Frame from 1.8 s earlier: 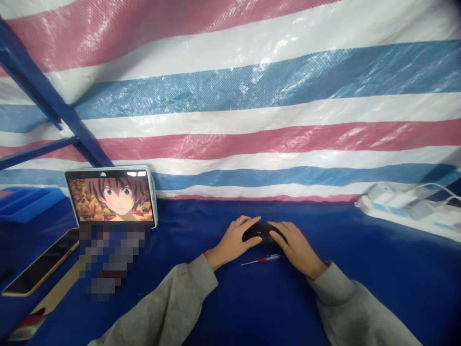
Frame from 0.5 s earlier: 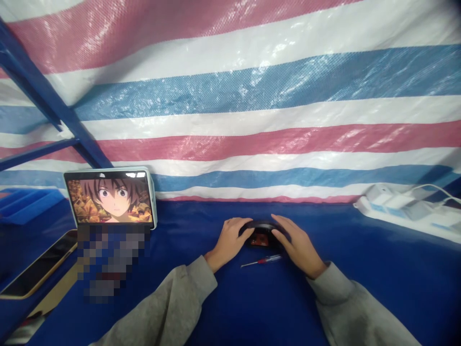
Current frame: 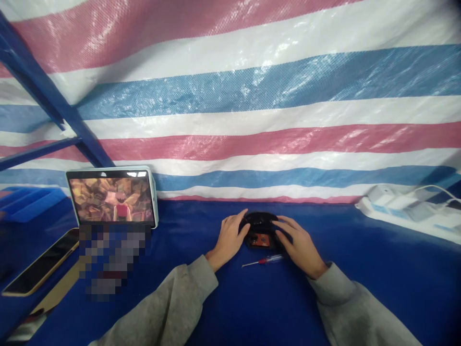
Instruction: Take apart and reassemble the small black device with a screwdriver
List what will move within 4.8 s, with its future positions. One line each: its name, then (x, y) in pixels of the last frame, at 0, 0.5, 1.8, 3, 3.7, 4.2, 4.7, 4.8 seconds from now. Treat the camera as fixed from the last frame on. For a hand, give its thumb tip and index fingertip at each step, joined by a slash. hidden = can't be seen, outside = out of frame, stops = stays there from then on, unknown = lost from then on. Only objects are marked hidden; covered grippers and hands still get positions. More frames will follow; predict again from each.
small green and brown circuit board: (260, 239) (260, 239) (267, 228) stops
left hand: (247, 224)/(248, 211) (247, 223)/(248, 208) (260, 233)/(262, 223) (258, 234)/(258, 219) (260, 238)/(257, 223) (260, 237)/(257, 222) stops
right hand: (278, 230)/(272, 223) (279, 230)/(274, 218) (272, 235)/(270, 218) (275, 233)/(279, 247) (274, 237)/(272, 222) (275, 237)/(272, 218) (278, 233)/(273, 236) (276, 233)/(277, 245)

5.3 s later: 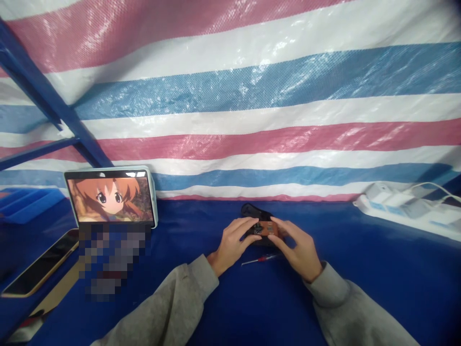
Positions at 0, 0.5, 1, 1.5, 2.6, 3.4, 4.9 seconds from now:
black mouse top shell: (257, 212) (257, 212) (257, 212) (259, 216) (258, 215) (265, 214) (264, 233)
left hand: (261, 239)/(259, 221) (258, 236)/(260, 223) (258, 234)/(261, 225) (254, 240)/(257, 236) (255, 236)/(260, 228) (258, 238)/(257, 231) (259, 247)/(257, 214)
right hand: (271, 236)/(270, 219) (271, 236)/(270, 222) (270, 236)/(269, 222) (280, 228)/(274, 220) (280, 226)/(273, 221) (276, 228)/(275, 227) (269, 241)/(262, 220)

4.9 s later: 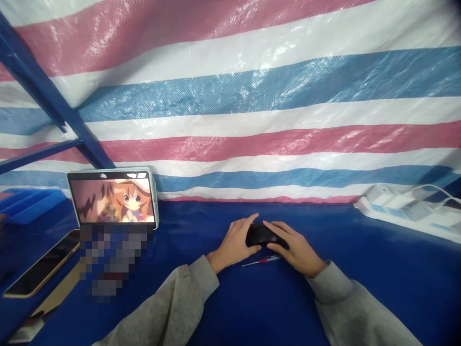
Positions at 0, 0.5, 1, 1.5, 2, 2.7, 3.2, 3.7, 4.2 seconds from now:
black mouse top shell: (265, 235) (265, 235) (265, 236) (264, 230) (264, 234) (259, 228) stops
black mouse base: (264, 245) (264, 246) (264, 246) (262, 241) (264, 244) (259, 234) (260, 224) stops
small red and blue screwdriver: (263, 260) (263, 260) (263, 260) (263, 260) (263, 260) (265, 252) (271, 229) stops
left hand: (260, 248)/(258, 215) (259, 249)/(258, 216) (259, 249)/(259, 218) (259, 238)/(254, 217) (261, 238)/(264, 229) (246, 221)/(253, 219) (255, 227)/(257, 223) (254, 226)/(252, 229) (260, 234)/(255, 236)
right hand: (269, 242)/(263, 221) (270, 242)/(263, 224) (270, 243)/(263, 225) (271, 239)/(267, 220) (271, 233)/(268, 226) (272, 254)/(271, 253) (279, 232)/(277, 230) (280, 232)/(279, 228) (281, 232)/(282, 227)

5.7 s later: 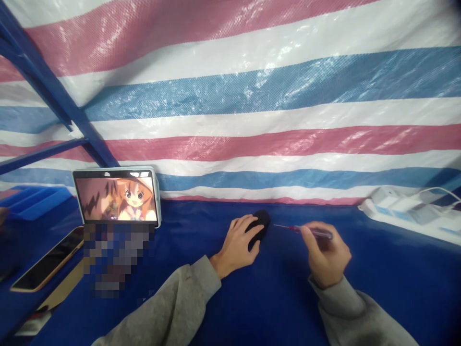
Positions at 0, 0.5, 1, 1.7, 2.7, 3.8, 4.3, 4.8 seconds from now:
black mouse top shell: (259, 228) (269, 240) stops
black mouse base: (261, 222) (270, 232) stops
left hand: (260, 241)/(265, 226) (261, 242)/(270, 236) stops
right hand: (302, 227)/(305, 230) (306, 227)/(304, 229) (300, 226)/(300, 228) (302, 227)/(306, 211) (301, 224)/(298, 212) (298, 225)/(298, 213) (297, 225)/(303, 213) (299, 223)/(299, 210)

